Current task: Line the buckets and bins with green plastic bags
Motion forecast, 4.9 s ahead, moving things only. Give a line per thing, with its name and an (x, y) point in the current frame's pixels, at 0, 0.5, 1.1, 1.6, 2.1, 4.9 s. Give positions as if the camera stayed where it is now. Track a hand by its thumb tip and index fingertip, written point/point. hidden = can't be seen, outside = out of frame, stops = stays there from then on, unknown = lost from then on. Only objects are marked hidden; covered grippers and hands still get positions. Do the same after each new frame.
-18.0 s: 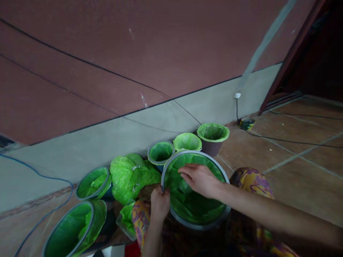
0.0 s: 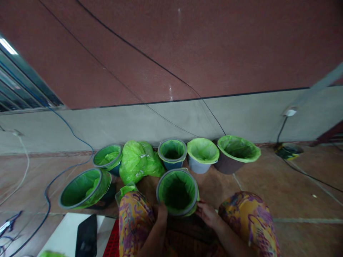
right hand: (194, 203)/(194, 201) (194, 197)/(194, 197) (195, 198)/(196, 199) (196, 197)/(197, 197) (195, 194)/(197, 196) (195, 193)/(196, 195)

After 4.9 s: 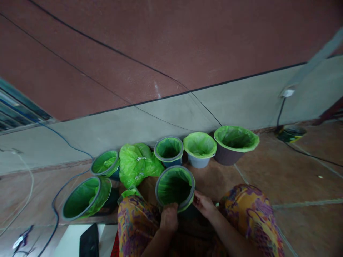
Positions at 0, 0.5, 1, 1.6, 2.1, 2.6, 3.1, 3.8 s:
dark bucket with grey rim and green bag liner: (175, 191) (172, 193) (174, 194) (173, 197) (169, 195) (167, 192) (171, 190) (171, 190)
left hand: (174, 216)/(177, 208) (184, 206)/(187, 205) (178, 214)/(183, 210) (175, 221)/(179, 216) (191, 190)/(187, 189) (182, 199)/(182, 197) (188, 194)/(187, 193) (186, 195)/(186, 194)
right hand: (193, 192)/(193, 193) (190, 196)/(191, 197) (192, 195)/(193, 195) (192, 194)/(192, 195) (187, 199)/(189, 203) (186, 191)/(186, 193) (191, 189)/(190, 192) (189, 192)/(190, 194)

